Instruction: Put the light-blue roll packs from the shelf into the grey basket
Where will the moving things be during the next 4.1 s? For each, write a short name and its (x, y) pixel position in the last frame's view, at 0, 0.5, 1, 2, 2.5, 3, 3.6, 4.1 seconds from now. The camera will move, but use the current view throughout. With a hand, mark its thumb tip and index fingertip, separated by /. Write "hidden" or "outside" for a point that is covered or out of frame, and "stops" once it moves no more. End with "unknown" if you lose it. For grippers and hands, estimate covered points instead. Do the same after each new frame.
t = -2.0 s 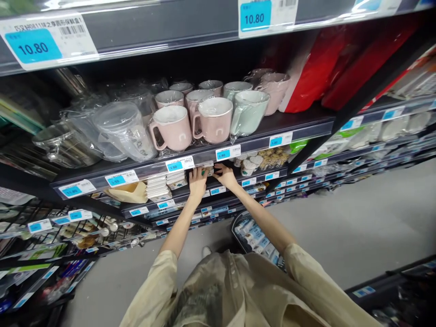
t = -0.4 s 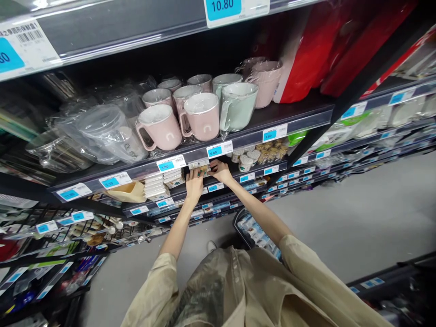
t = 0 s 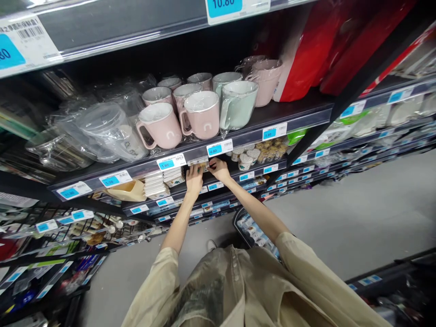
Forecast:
toothpick pack with green cross: hidden hidden hidden (274, 250) (276, 250) (277, 243) (279, 228) (287, 236)
right hand: (207, 168)/(209, 165) (206, 167)/(208, 165) (272, 208)/(270, 210) (275, 253)/(273, 252) (279, 251)/(278, 251) unknown

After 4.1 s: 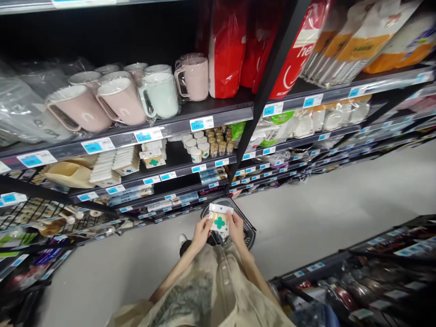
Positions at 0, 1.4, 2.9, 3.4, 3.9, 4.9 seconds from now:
toothpick pack with green cross: (219, 221) (210, 228) (211, 221) (210, 223) stops
left hand: (213, 218)/(214, 223) (197, 215)/(199, 224) (200, 216)/(204, 222) (199, 211)/(199, 221) (198, 209)/(205, 216) (197, 212)/(203, 218)
right hand: (227, 211)/(224, 216) (219, 215)/(221, 226) (218, 213)/(219, 223) (218, 213)/(221, 223) (220, 212)/(223, 222) (219, 213)/(214, 219)

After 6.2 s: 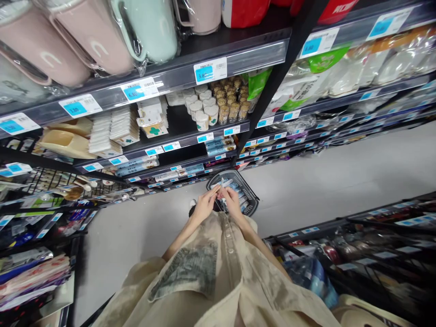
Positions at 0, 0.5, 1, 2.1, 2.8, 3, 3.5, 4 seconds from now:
left hand: (216, 195)/(220, 186) (211, 189)/(211, 183) (206, 184)/(207, 192) (207, 181)/(207, 188) (207, 181)/(208, 188) (206, 182)/(208, 188) (206, 181)/(209, 183) (205, 183)/(207, 188)
right hand: (222, 188)/(221, 196) (226, 185)/(223, 187) (227, 185)/(225, 193) (228, 185)/(228, 194) (229, 185)/(228, 194) (229, 185)/(229, 194) (230, 182)/(221, 184) (226, 180)/(218, 179)

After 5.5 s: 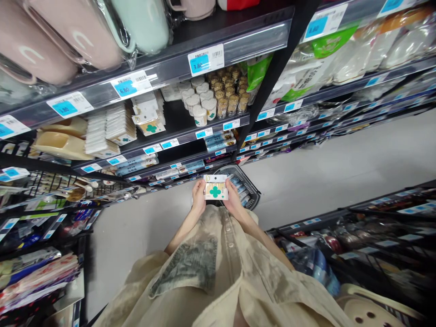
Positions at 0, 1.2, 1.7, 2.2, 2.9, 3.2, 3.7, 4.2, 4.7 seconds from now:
left hand: (205, 179)/(205, 185) (207, 177)/(208, 181) (208, 179)/(208, 182) (217, 196)/(220, 187) (205, 183)/(208, 180) (205, 181)/(210, 185) (205, 180)/(205, 181) stops
right hand: (226, 178)/(222, 180) (227, 179)/(226, 184) (227, 179)/(225, 180) (232, 178)/(229, 182) (218, 183)/(218, 188) (225, 181)/(226, 190) stops

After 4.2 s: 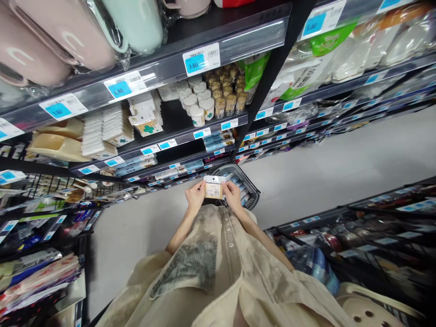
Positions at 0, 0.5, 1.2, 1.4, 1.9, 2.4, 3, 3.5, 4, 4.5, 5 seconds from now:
toothpick pack with green cross: (213, 188) (213, 189) (214, 185) (210, 182) (217, 192) (217, 191) (218, 190) (218, 191) (184, 192) (215, 196) (208, 191)
left hand: (206, 183)/(205, 182) (206, 183)/(203, 180) (216, 189)/(216, 181) (210, 182)/(208, 178) (208, 182)/(208, 187) (208, 180)/(207, 188) (208, 180)/(208, 187) (209, 181)/(208, 186) (194, 182)/(194, 188) (206, 184)/(207, 190) (204, 196)/(201, 179)
right hand: (222, 182)/(224, 191) (222, 183)/(223, 191) (225, 181)/(220, 189) (219, 182)/(216, 193) (224, 182)/(227, 192) (226, 181)/(226, 190) (228, 181)/(228, 190) (228, 181)/(229, 190) (225, 183)/(224, 188) (219, 190)/(217, 190) (210, 190)/(211, 186)

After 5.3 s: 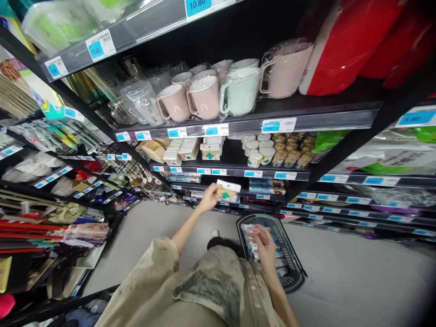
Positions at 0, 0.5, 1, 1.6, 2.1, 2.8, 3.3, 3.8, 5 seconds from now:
toothpick pack with green cross: (227, 193) (206, 158) (209, 155) (211, 151) (212, 150) (213, 151) (212, 152) (213, 153) (213, 159)
left hand: (224, 195)/(222, 190) (205, 162)/(203, 156) (204, 159)/(206, 151) (212, 156)/(205, 147) (215, 156)/(202, 140) (213, 152)/(202, 140) (211, 152)/(203, 143) (210, 151)/(205, 144) (215, 160)/(213, 160)
right hand: (253, 231)/(255, 226) (254, 233)/(254, 232) (256, 235)/(255, 235) (257, 236)/(256, 236) (256, 236)/(255, 235) (257, 237)/(256, 237) stops

